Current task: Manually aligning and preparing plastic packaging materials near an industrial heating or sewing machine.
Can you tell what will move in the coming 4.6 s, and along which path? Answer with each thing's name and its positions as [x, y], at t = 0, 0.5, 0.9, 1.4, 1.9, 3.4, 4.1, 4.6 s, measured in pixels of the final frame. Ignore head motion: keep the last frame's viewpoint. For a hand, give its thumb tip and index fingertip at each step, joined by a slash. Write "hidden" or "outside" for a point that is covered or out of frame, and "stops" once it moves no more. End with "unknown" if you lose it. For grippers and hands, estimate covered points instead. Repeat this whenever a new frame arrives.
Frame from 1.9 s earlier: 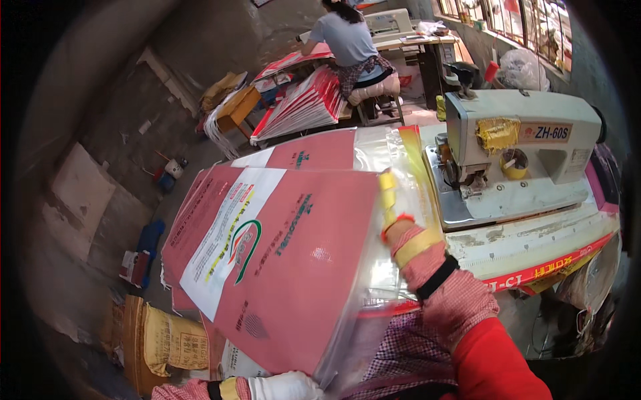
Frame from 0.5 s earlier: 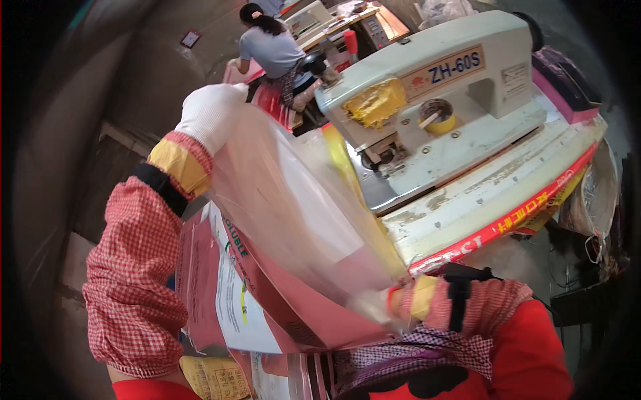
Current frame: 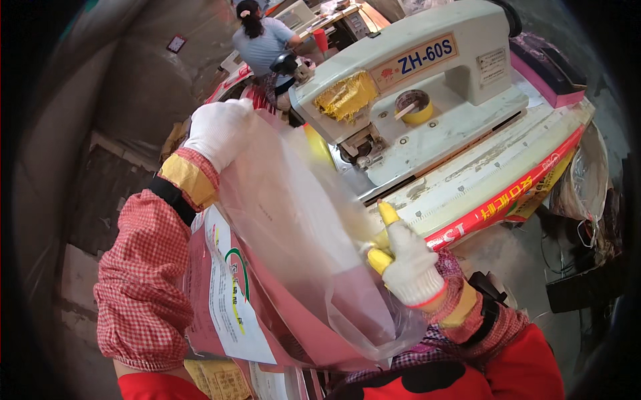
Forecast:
pink and white plastic bag with clear liner: [280, 270] [277, 279] [292, 310] [336, 285] [337, 283] [333, 299] [324, 290] [317, 225]
left hand: [245, 116]/[239, 116] [229, 111]/[231, 80] [259, 118]/[259, 117] [332, 160]/[329, 155] [341, 156]/[343, 143] [339, 155]/[342, 151] [337, 170]/[341, 169] [299, 117]/[302, 111]
right hand: [375, 252]/[387, 210] [339, 261]/[351, 254] [305, 261]/[303, 260] [409, 275]/[404, 268] [409, 270]/[404, 259] [399, 269]/[406, 255] [416, 271]/[426, 272] [350, 188]/[358, 180]

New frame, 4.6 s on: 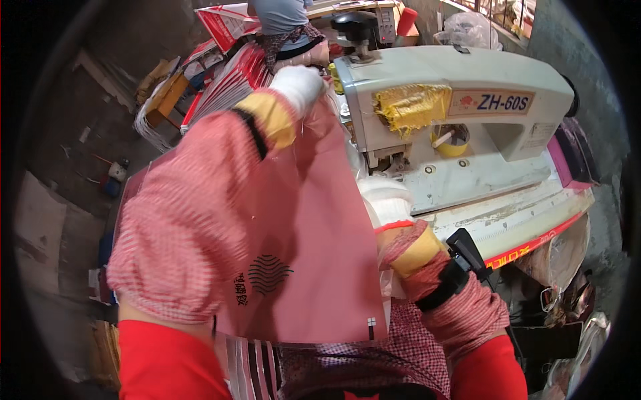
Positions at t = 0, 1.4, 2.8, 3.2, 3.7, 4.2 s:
pink and white plastic bag with clear liner: [290, 235] [272, 219] [267, 177] [266, 130] [293, 95] [283, 128]
left hand: [300, 100]/[306, 95] [346, 389]/[346, 382] [361, 332]/[359, 324] [328, 255]/[343, 231] [381, 297]/[352, 258] [320, 287]/[398, 240]
right hand: [339, 202]/[348, 193] [347, 285]/[343, 278] [302, 198]/[309, 196] [333, 210]/[342, 208] [347, 205]/[342, 190] [338, 194]/[337, 179]

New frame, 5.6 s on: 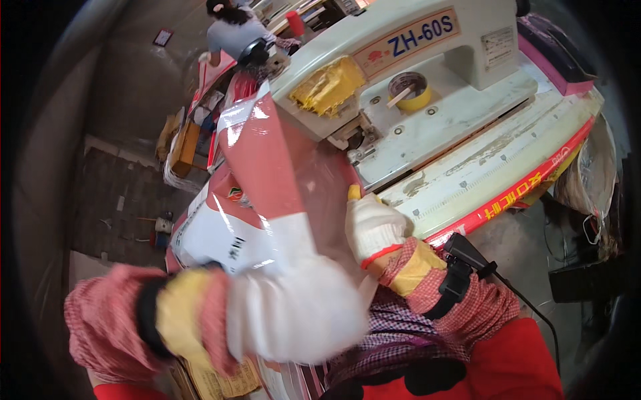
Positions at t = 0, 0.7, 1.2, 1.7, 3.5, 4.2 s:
pink and white plastic bag with clear liner: [260, 200] [201, 174] [190, 244] [203, 326] [257, 397] [269, 375]
left hand: [332, 317]/[366, 287] [314, 168]/[316, 166] [192, 327]/[177, 321] [251, 361]/[265, 350] outside outside
right hand: [359, 207]/[364, 211] [340, 206]/[340, 186] [300, 228]/[299, 217] [300, 377]/[291, 373] [301, 310]/[293, 302] [311, 309]/[314, 312]

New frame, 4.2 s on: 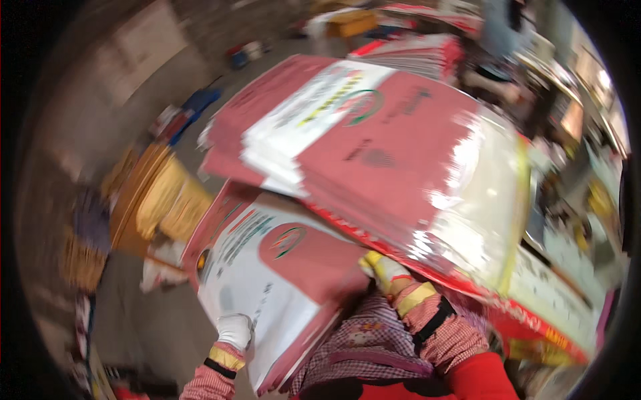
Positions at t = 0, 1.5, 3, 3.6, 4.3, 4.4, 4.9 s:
pink and white plastic bag with clear liner: [270, 275] [291, 234] hidden hidden hidden hidden hidden
pink and white plastic bag with clear liner: [366, 130] [368, 123] [366, 134] [360, 188] [401, 208] [398, 209] [386, 192]
left hand: [255, 327]/[248, 324] [451, 250]/[447, 242] [502, 195]/[510, 188] [524, 101]/[525, 94] [566, 100]/[563, 96] [566, 102]/[563, 97] [559, 86]/[554, 79]
right hand: [370, 257]/[368, 261] [466, 212]/[460, 220] [424, 214]/[424, 199] [376, 241]/[363, 223] [516, 283]/[528, 269] [514, 292]/[530, 272] [490, 260]/[495, 250]

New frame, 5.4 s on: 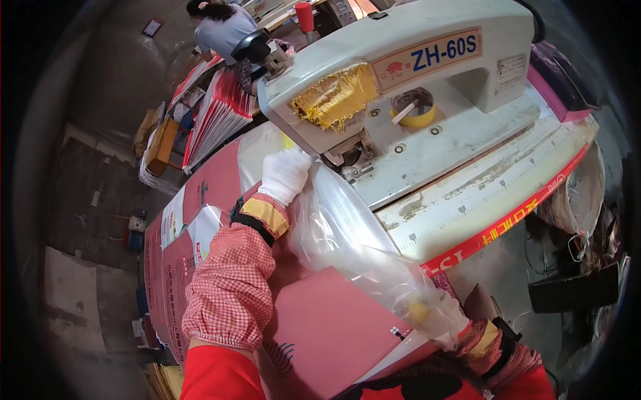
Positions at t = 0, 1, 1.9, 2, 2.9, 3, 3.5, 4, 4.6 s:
pink and white plastic bag with clear liner: [311, 310] [310, 309] [260, 194] [262, 194] [252, 240] [253, 243] [250, 199] [247, 208] [262, 172]
left hand: [300, 163]/[303, 158] [318, 175]/[323, 172] [341, 347]/[350, 321] [302, 347]/[301, 329] [350, 377]/[347, 372] [353, 378]/[351, 372] [331, 335]/[328, 323] [361, 339]/[350, 329] [288, 285]/[270, 275]
right hand: [410, 315]/[405, 305] [422, 315]/[417, 293] [339, 206]/[330, 196] [342, 208]/[338, 198] [338, 253]/[334, 234] [353, 220]/[357, 198] [345, 230]/[350, 214] [328, 213]/[331, 200] [345, 219]/[350, 211]

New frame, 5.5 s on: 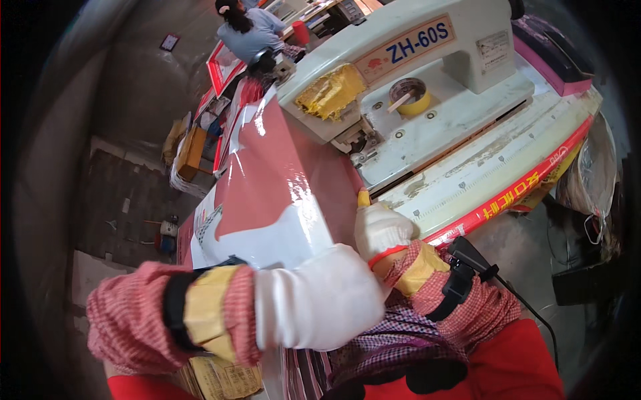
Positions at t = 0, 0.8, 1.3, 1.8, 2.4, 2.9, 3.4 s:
pink and white plastic bag with clear liner: [275, 205] [234, 175] [195, 237] [218, 284] [232, 331] [253, 386] [297, 370]
left hand: [350, 308]/[349, 299] [312, 176]/[313, 174] [176, 311]/[170, 310] [205, 344]/[215, 324] [224, 390]/[236, 388] outside outside
right hand: [371, 221]/[377, 220] [340, 198]/[338, 181] [273, 255]/[257, 242] [265, 335]/[264, 334] [312, 192]/[301, 214] [281, 324]/[265, 318] [341, 302]/[325, 293]

